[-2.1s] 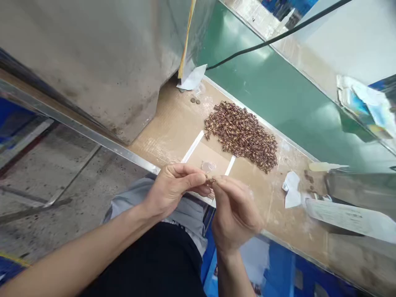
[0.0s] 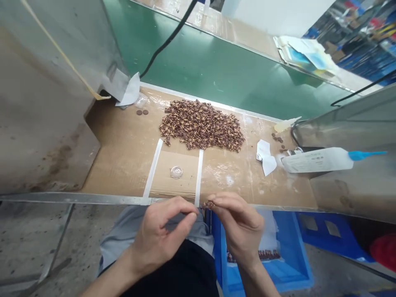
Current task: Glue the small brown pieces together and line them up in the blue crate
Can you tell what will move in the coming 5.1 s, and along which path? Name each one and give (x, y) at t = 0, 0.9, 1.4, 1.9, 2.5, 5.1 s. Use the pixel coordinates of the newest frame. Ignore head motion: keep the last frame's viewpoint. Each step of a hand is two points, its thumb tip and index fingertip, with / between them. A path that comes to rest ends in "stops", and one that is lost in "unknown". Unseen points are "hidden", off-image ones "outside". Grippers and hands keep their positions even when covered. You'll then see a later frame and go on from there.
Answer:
small brown and gold figurine with round base: (209, 204) (213, 211) (219, 221) (274, 232) hidden hidden
left hand: (193, 213)/(198, 220) (203, 217)/(215, 220) (206, 223)/(224, 228) (208, 220)/(214, 224) (204, 217)/(210, 223) unknown
right hand: (211, 204)/(212, 205) (221, 216)/(227, 214) (226, 228)/(238, 228) (278, 230)/(273, 230) (246, 240)/(249, 239) unknown

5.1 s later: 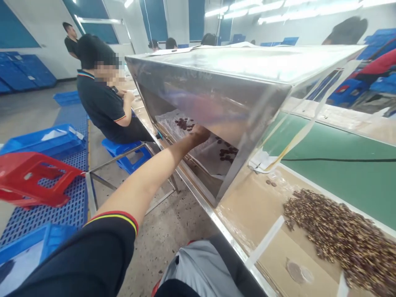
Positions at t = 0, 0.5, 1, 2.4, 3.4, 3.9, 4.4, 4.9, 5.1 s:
small brown round base: hidden hidden hidden hidden outside outside outside (307, 279) (304, 274)

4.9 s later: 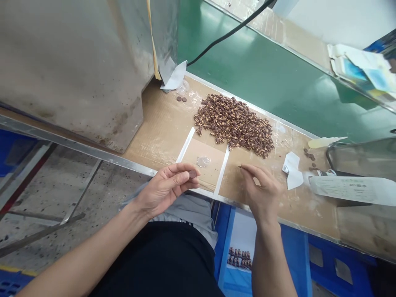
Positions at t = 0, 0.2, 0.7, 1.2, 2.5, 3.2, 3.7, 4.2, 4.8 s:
small brown and gold figurine: (240, 167) (236, 167) (210, 162) (204, 163) (219, 162) (206, 158) (211, 158) (205, 162) (217, 164)
small brown round base: (193, 174) (192, 171) (184, 166) (183, 167) hidden hidden hidden hidden hidden
left hand: (192, 174)/(195, 168) (191, 172)/(194, 166) (184, 165)/(187, 161) (183, 167)/(186, 162) (191, 168)/(194, 166) stops
right hand: (244, 169)/(240, 168) (240, 168)/(236, 167) (217, 162)/(211, 161) (211, 162)/(205, 162) (222, 163)/(224, 160) (212, 159)/(207, 159) (218, 158)/(212, 158) (212, 163)/(205, 163) (220, 166)/(223, 161)

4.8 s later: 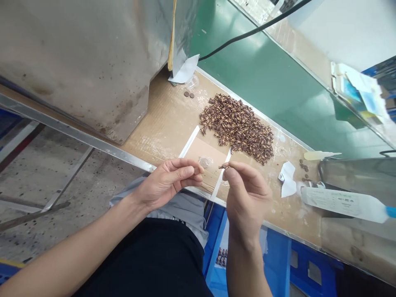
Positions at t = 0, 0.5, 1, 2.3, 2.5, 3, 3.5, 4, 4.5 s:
small brown and gold figurine: (223, 167) (215, 172) (214, 173) (209, 174) (209, 175) (209, 177) (208, 176) (208, 177) (210, 184)
left hand: (198, 170)/(198, 167) (204, 172)/(204, 176) (206, 172)/(204, 176) (204, 172)/(201, 173) (204, 172)/(201, 173) (207, 172)/(203, 173) (208, 171)/(202, 173) (208, 172)/(202, 174) (201, 184)/(201, 196)
right hand: (226, 169)/(229, 165) (221, 171)/(221, 168) (219, 174)/(220, 170) (212, 178)/(214, 175) (212, 178)/(215, 176) (212, 179)/(214, 177) (212, 180)/(212, 177) (211, 180)/(212, 178) (214, 184)/(216, 182)

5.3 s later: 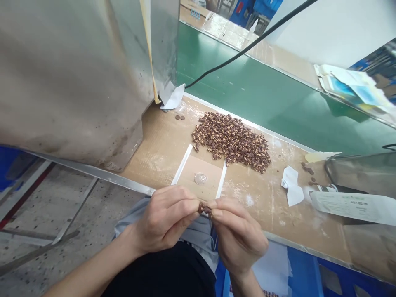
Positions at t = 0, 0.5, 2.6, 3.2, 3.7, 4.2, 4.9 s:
small brown and gold figurine: (207, 210) (209, 211) (254, 187) (254, 187) (280, 270) hidden hidden
small brown round base: (201, 208) (204, 209) (254, 188) (254, 189) hidden hidden hidden
left hand: (196, 211)/(204, 218) (200, 214)/(216, 215) unknown
right hand: (214, 211)/(211, 215) (217, 225)/(213, 223) (267, 199)/(270, 191) (257, 191)/(258, 185) (285, 265)/(283, 268) (259, 271)/(262, 274) (254, 268)/(257, 270)

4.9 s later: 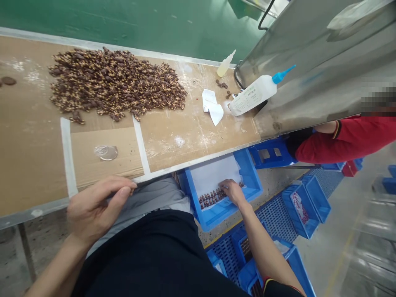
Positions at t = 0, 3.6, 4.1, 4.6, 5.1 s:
right hand: (217, 186)/(220, 185) (147, 151)/(144, 149) (142, 148)/(141, 147) (66, 198)/(78, 191) (61, 196)/(80, 191)

